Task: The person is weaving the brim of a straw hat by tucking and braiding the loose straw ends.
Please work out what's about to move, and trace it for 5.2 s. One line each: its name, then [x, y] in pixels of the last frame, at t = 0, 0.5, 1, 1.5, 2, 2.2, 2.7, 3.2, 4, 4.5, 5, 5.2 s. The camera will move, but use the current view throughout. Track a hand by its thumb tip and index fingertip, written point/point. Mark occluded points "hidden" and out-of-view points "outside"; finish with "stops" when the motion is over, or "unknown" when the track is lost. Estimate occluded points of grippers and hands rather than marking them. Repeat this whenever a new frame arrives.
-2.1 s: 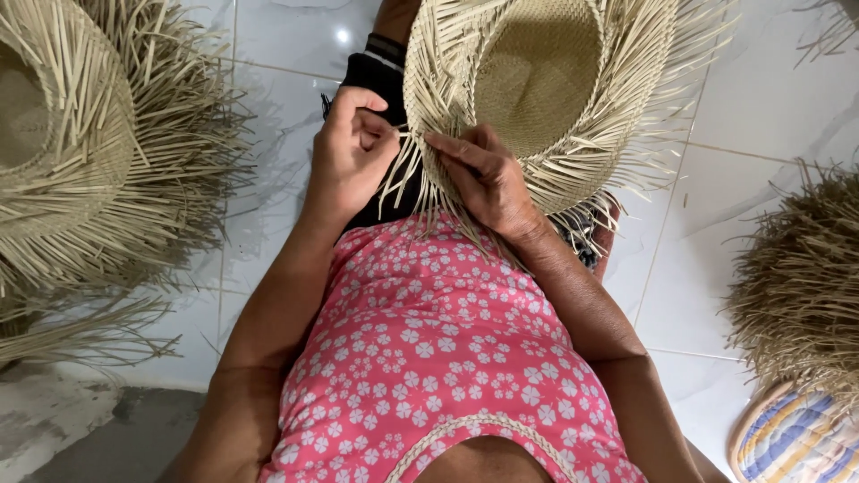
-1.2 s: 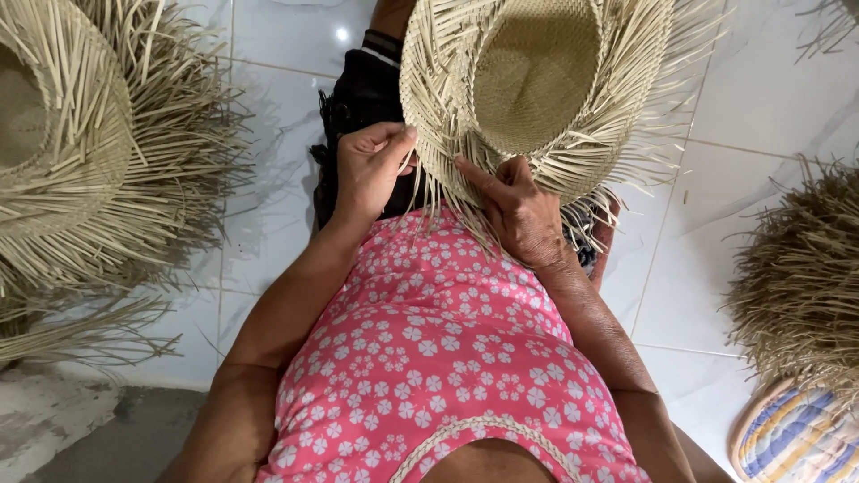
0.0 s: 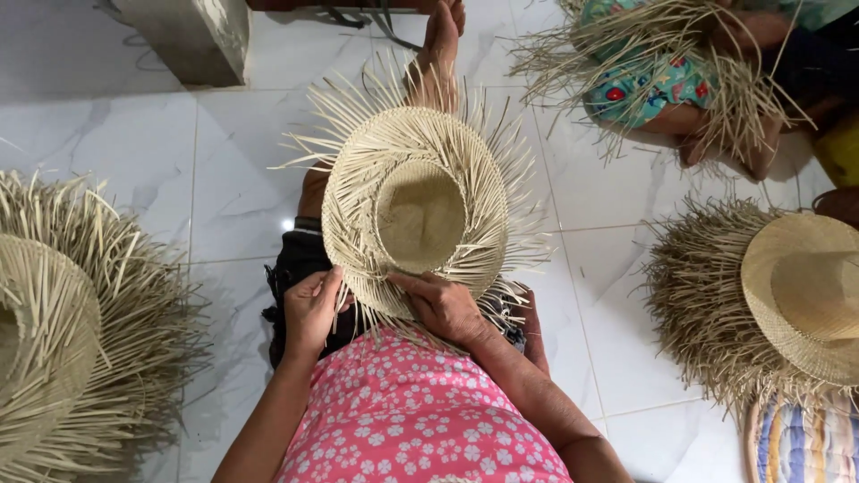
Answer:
right hand: [411, 294]/[386, 276] [415, 297]/[390, 279] [414, 295]/[391, 278] [412, 295]/[394, 278] [412, 295]/[396, 279] [411, 294]/[396, 278] [412, 292]/[398, 278] [426, 283]/[408, 262] stops

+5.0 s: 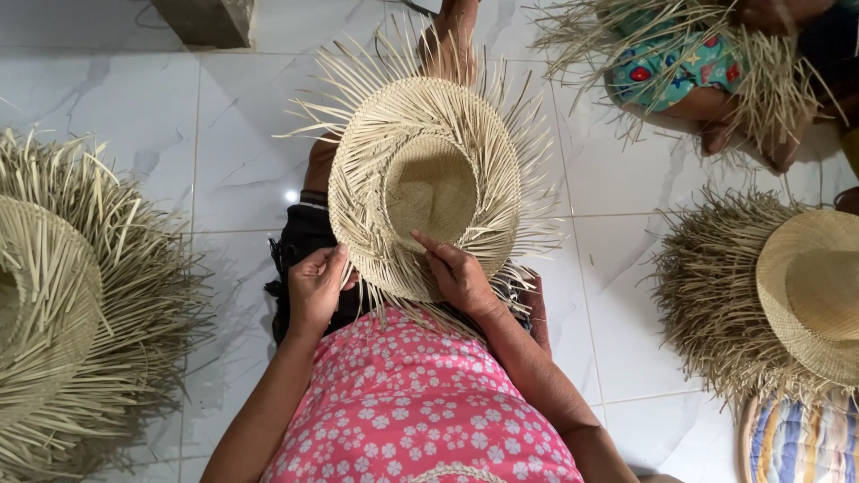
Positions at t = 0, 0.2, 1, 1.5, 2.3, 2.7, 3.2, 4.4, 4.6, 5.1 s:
woven straw hat with frayed brim: [425, 189] [426, 189] [427, 188] [427, 187] [435, 204] stops
left hand: [343, 249]/[350, 257] [343, 248]/[350, 256] [343, 247]/[350, 255] [343, 248]/[350, 253] [348, 258]/[350, 246] [339, 244]/[344, 241] [334, 236]/[342, 234] [350, 246]/[348, 240] [352, 248]/[348, 240] [342, 254]/[342, 236]
right hand: [431, 257]/[416, 236] [431, 258]/[416, 236] [432, 257]/[417, 238] [433, 257]/[417, 236] [392, 273]/[372, 263] [384, 272]/[367, 258] [387, 267]/[370, 254] [382, 265]/[366, 254] stops

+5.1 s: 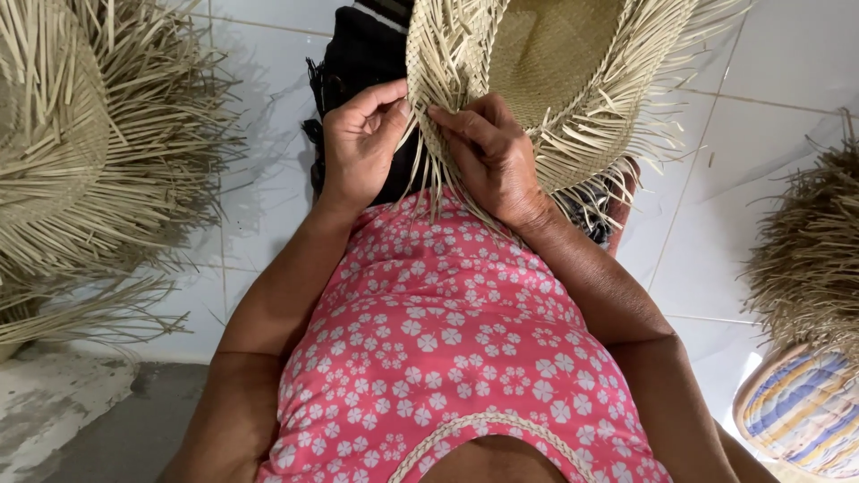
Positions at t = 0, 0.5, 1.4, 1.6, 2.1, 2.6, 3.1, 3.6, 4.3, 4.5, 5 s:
woven straw hat with frayed brim: [549, 56] [551, 56] [561, 51] [560, 52] [556, 50] [557, 51] [554, 38] [556, 36] [548, 28] stops
left hand: [406, 111]/[410, 83] [409, 112]/[411, 83] [399, 118]/[416, 99] [410, 115]/[416, 110] [404, 113]/[409, 108] [407, 108]/[411, 96] [407, 109]/[405, 98] [411, 112]/[408, 102] [409, 102]/[397, 82] [380, 78]/[366, 81] [368, 91]/[383, 68]
right hand: [447, 135]/[433, 112] [444, 127]/[436, 115] [446, 128]/[442, 122] [445, 130]/[441, 124] [446, 127]/[440, 115] [442, 128]/[439, 116] [447, 125]/[442, 115] [450, 126]/[445, 119] [442, 130]/[435, 112] [442, 110]/[435, 90] [430, 89]/[427, 71]

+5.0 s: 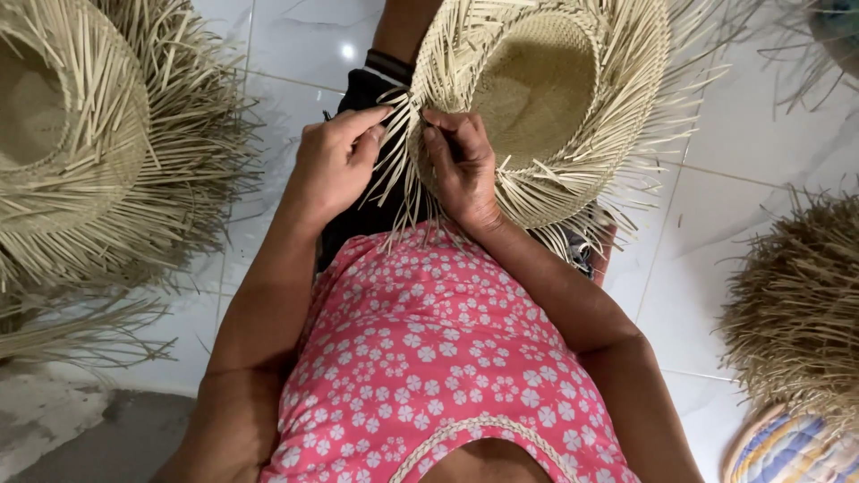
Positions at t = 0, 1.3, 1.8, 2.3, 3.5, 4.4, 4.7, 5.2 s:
left hand: [376, 130]/[391, 112] [408, 106]/[405, 96] [409, 104]/[408, 94] [413, 111]/[411, 99] [413, 117]/[413, 98] [406, 119]/[413, 102] [408, 122]/[414, 103] [411, 125]/[417, 104]
right hand: [429, 133]/[427, 117] [451, 176]/[430, 145] [466, 192]/[442, 162] [480, 209]/[453, 175] [447, 164]/[432, 137] [442, 159]/[431, 133] [441, 157]/[429, 130] [439, 145]/[432, 134]

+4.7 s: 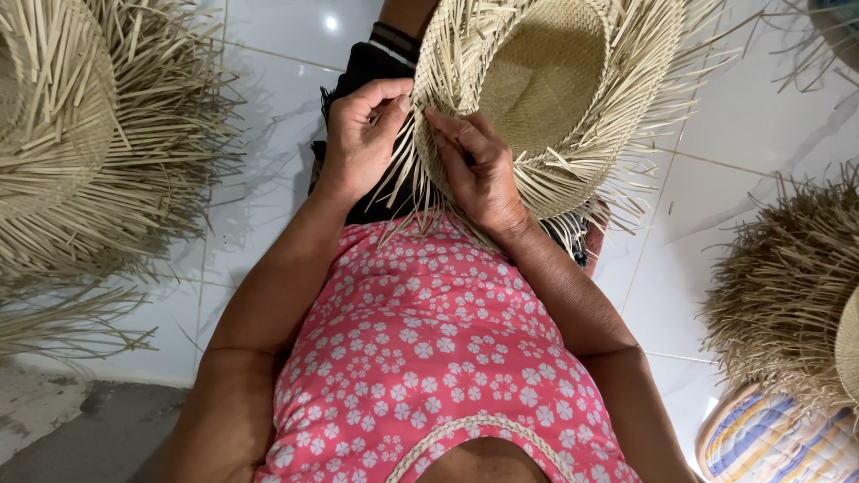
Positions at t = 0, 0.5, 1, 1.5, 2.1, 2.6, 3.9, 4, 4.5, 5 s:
left hand: [407, 106]/[413, 85] [409, 109]/[416, 86] [397, 111]/[412, 101] [401, 116]/[393, 113] [406, 103]/[403, 98] [416, 107]/[406, 77] [413, 99]/[414, 104] [416, 98]/[417, 105] [410, 89]/[372, 137] [414, 99]/[408, 120]
right hand: [441, 144]/[429, 114] [439, 131]/[433, 119] [434, 134]/[430, 122] [436, 135]/[429, 123] [434, 135]/[427, 120] [437, 143]/[427, 116] [475, 194]/[448, 161] [476, 194]/[449, 162] [476, 192]/[453, 159] [459, 170]/[444, 146]

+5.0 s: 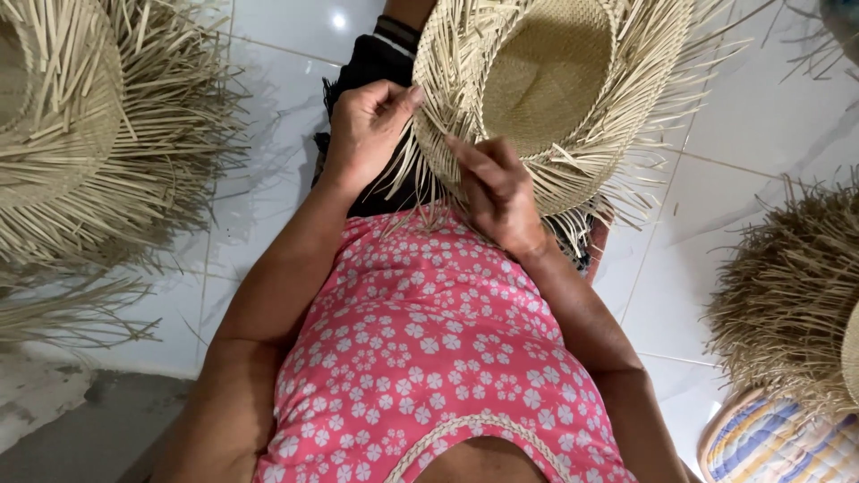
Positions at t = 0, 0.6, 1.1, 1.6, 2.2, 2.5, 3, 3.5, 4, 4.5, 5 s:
left hand: [419, 95]/[412, 116] [416, 101]/[414, 108] [412, 103]/[416, 113] [404, 107]/[412, 108] [404, 111]/[411, 114] [403, 109]/[409, 111] [392, 121]/[403, 133] [417, 105]/[425, 93] [414, 93]/[413, 90] [407, 96]/[409, 86] [410, 92]/[406, 80]
right hand: [464, 167]/[448, 142] [445, 148]/[428, 120] [439, 145]/[426, 118] [438, 138]/[425, 113] [439, 138]/[427, 118] [430, 128]/[425, 119] [441, 126]/[437, 113] [442, 121]/[434, 107] stops

